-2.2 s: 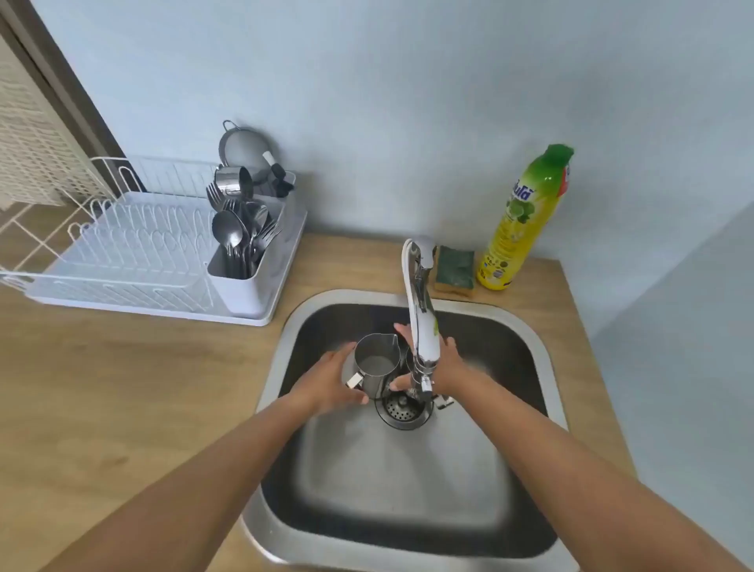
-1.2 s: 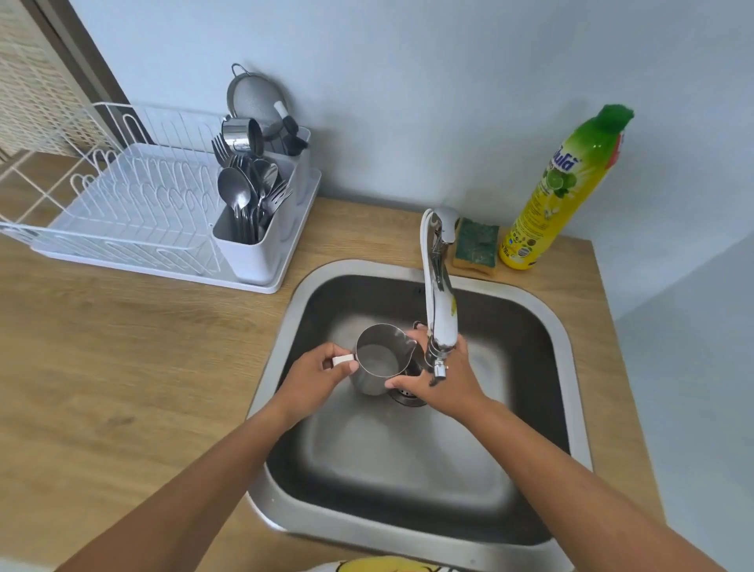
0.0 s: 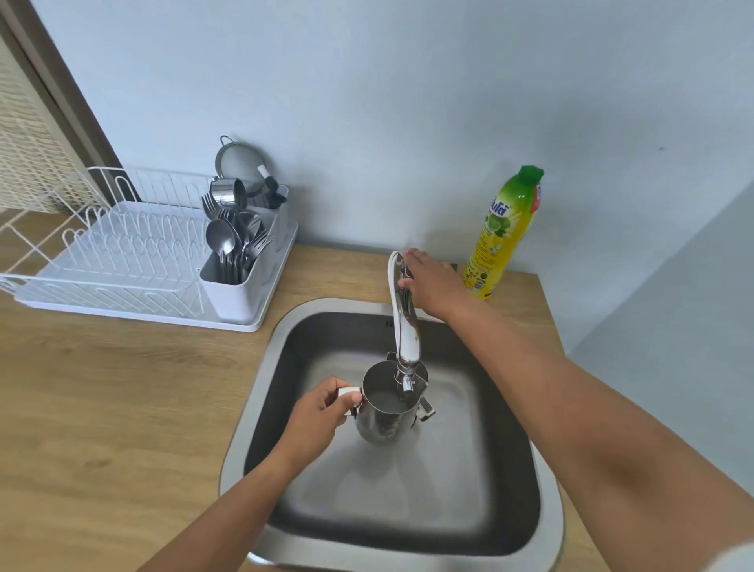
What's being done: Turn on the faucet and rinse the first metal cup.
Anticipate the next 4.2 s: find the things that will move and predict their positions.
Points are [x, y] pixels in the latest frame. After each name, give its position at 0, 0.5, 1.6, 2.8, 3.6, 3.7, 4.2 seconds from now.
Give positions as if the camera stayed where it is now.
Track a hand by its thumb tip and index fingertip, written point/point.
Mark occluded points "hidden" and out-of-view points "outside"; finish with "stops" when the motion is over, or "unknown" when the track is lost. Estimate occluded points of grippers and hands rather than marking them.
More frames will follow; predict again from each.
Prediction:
steel pitcher cup with handle: [389, 401] [390, 400] [400, 415] [395, 425] [400, 427] [392, 433] [399, 428]
left hand: [355, 394]/[356, 402] [358, 393]/[358, 403] [364, 405]/[363, 417] [363, 420]/[359, 427] [367, 419]/[360, 427] [359, 415]/[353, 425] [368, 420]/[361, 427]
right hand: [402, 278]/[404, 249] [407, 276]/[405, 251] [450, 378]/[445, 372] [387, 451]/[412, 402] [396, 441]/[415, 397] [388, 439]/[406, 398] [399, 450]/[419, 402]

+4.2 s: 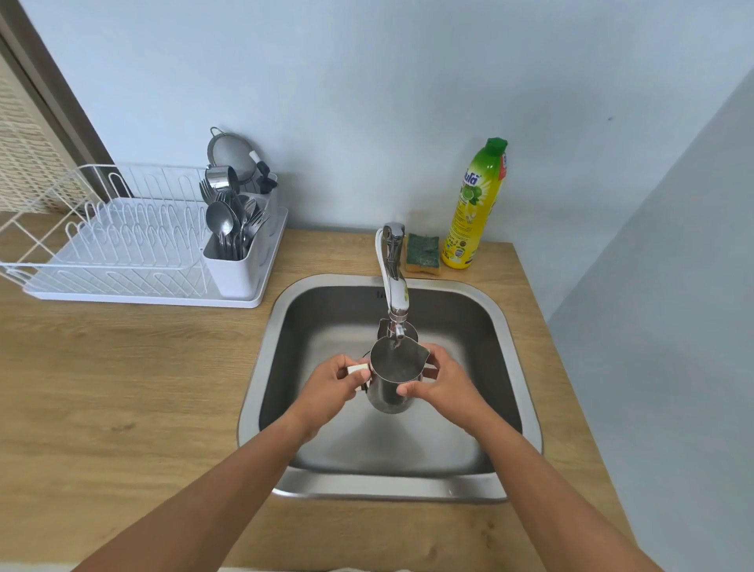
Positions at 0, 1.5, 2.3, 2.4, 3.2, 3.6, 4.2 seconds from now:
steel pitcher cup with handle: [395, 374] [390, 401] [409, 398] [410, 392] [364, 366] [389, 399] [408, 351]
left hand: [367, 369]/[361, 376] [356, 367]/[356, 387] [369, 379]/[376, 391] [371, 380]/[378, 386] [341, 351]/[340, 357] [350, 375]/[357, 387] [372, 367]/[375, 363]
right hand: [396, 392]/[411, 352] [398, 358]/[405, 385] [391, 370]/[414, 358] [393, 377]/[414, 351] [367, 391]/[381, 346] [385, 382]/[393, 363] [410, 379]/[415, 323]

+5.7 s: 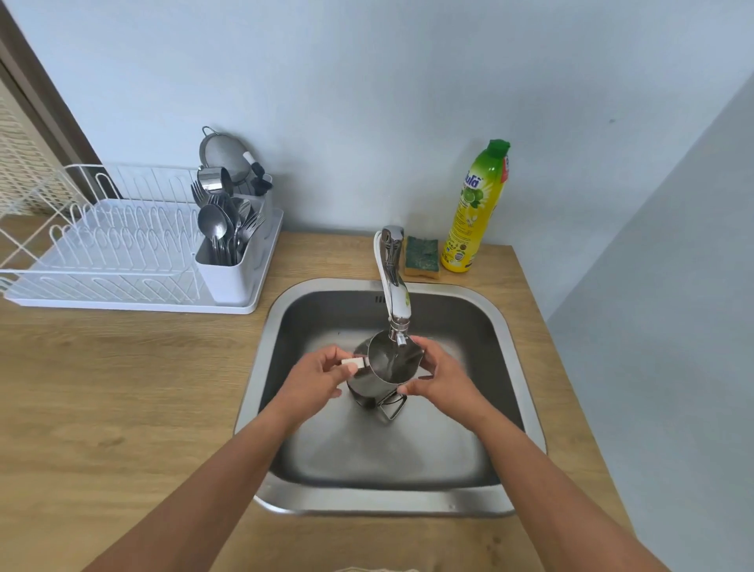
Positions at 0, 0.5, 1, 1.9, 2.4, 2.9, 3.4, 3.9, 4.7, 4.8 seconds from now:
steel pitcher cup with handle: [386, 367] [380, 378] [390, 393] [393, 384] [394, 396] [393, 415] [397, 423] [398, 409] [383, 360] [380, 360]
left hand: [354, 365]/[355, 369] [344, 368]/[344, 376] [349, 374]/[352, 384] [356, 367]/[356, 377] [351, 372]/[353, 385] [346, 379]/[352, 399] [351, 389]/[358, 410] [353, 396]/[362, 403] [347, 377]/[349, 372] [342, 373]/[345, 369]
right hand: [400, 395]/[401, 345] [391, 394]/[397, 355] [396, 386]/[402, 355] [403, 384]/[407, 351] [403, 380]/[408, 356] [398, 370]/[404, 394] [401, 369]/[407, 407] [381, 391]/[394, 362] [394, 392]/[396, 332] [389, 392]/[393, 333]

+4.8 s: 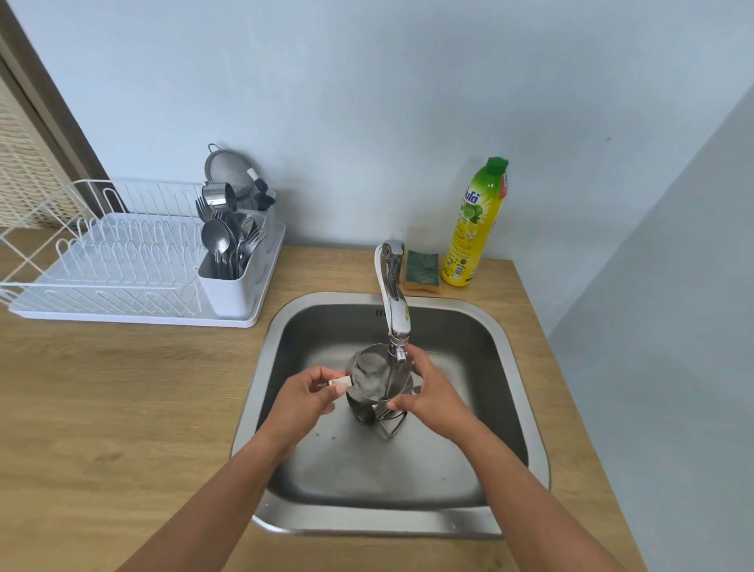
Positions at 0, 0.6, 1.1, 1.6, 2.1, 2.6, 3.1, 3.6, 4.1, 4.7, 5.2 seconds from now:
steel pitcher cup with handle: [379, 375] [382, 427] [410, 395] [396, 376] [383, 409] [396, 417] [393, 403] [396, 410] [399, 401] [399, 410] [392, 427]
left hand: [342, 388]/[345, 383] [337, 389]/[344, 403] [373, 407]/[380, 404] [354, 383]/[363, 382] [337, 380]/[345, 392] [353, 392]/[358, 404] [353, 388]/[356, 397] [358, 389]/[359, 397] [365, 389]/[364, 393] [356, 391]/[360, 398] [342, 395]/[350, 409]
right hand: [388, 407]/[393, 347] [383, 409]/[392, 386] [412, 422]/[408, 362] [405, 409]/[404, 352] [392, 414]/[396, 371] [396, 406]/[401, 377] [392, 408]/[399, 373] [399, 402]/[405, 372] [402, 405]/[412, 373] [405, 398]/[412, 374] [398, 393]/[403, 399]

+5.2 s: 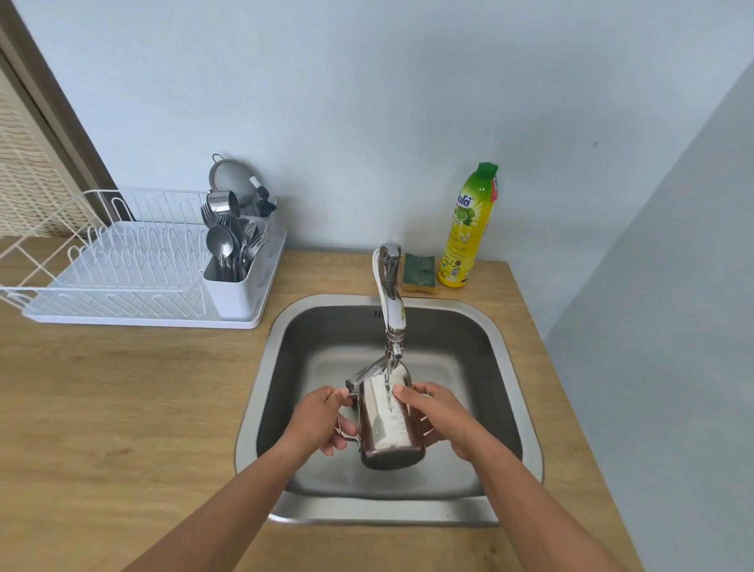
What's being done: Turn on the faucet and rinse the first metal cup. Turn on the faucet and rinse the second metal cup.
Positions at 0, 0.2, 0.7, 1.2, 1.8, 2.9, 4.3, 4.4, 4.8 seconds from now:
steel pitcher cup with handle: [390, 421] [392, 428] [392, 423] [386, 390] [359, 355] [327, 351] [329, 358] stops
steel pitcher cup with handle: [370, 373] [370, 373] [370, 373] [370, 373] [370, 373] [372, 369] [401, 381] [402, 371] [398, 367]
left hand: [341, 391]/[350, 405] [345, 398]/[351, 412] [349, 398]/[357, 415] [346, 374]/[352, 379] [320, 358]/[326, 361] [312, 375]/[315, 376] [404, 429]/[392, 372] [399, 419]/[391, 364] [396, 411]/[382, 359]
right hand: [395, 388]/[401, 395] [395, 385]/[398, 409] [396, 377]/[396, 412] [393, 366]/[395, 345] [380, 366]/[380, 348] [390, 424]/[389, 422] [442, 408]/[436, 414] [439, 398]/[433, 406] [435, 382]/[427, 389]

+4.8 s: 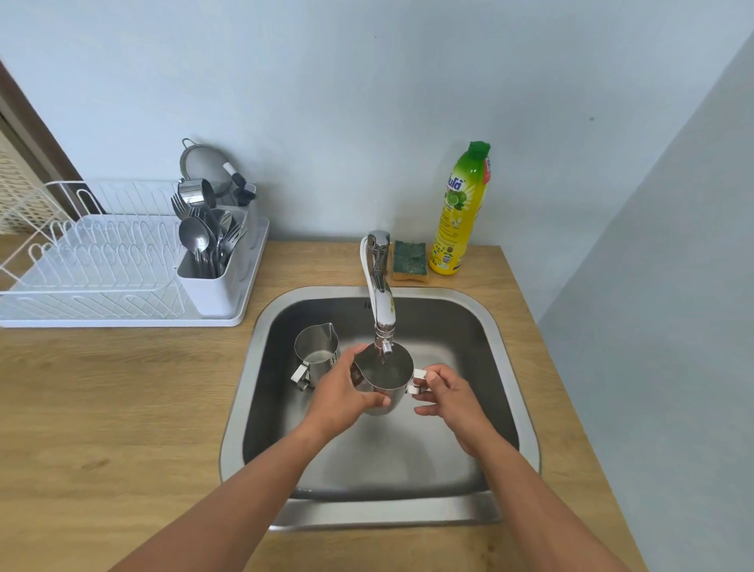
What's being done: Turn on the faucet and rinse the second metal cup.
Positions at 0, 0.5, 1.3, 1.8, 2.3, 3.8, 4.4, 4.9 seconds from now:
steel pitcher cup with handle: [384, 376] [376, 401] [377, 420] [413, 412] [392, 361] [398, 410] [379, 366] [352, 393]
left hand: [388, 408]/[373, 355] [385, 384]/[366, 384] [367, 381]/[369, 414] [400, 408]/[393, 411] [391, 396]/[372, 345] [394, 420]/[367, 391] [382, 396]/[359, 347] [360, 410]/[330, 366]
right hand: [429, 376]/[420, 383] [416, 376]/[413, 385] [406, 384]/[409, 401] [424, 367]/[431, 388] [422, 371]/[424, 379] [432, 384]/[427, 394] [420, 382]/[417, 389] [395, 387]/[390, 395]

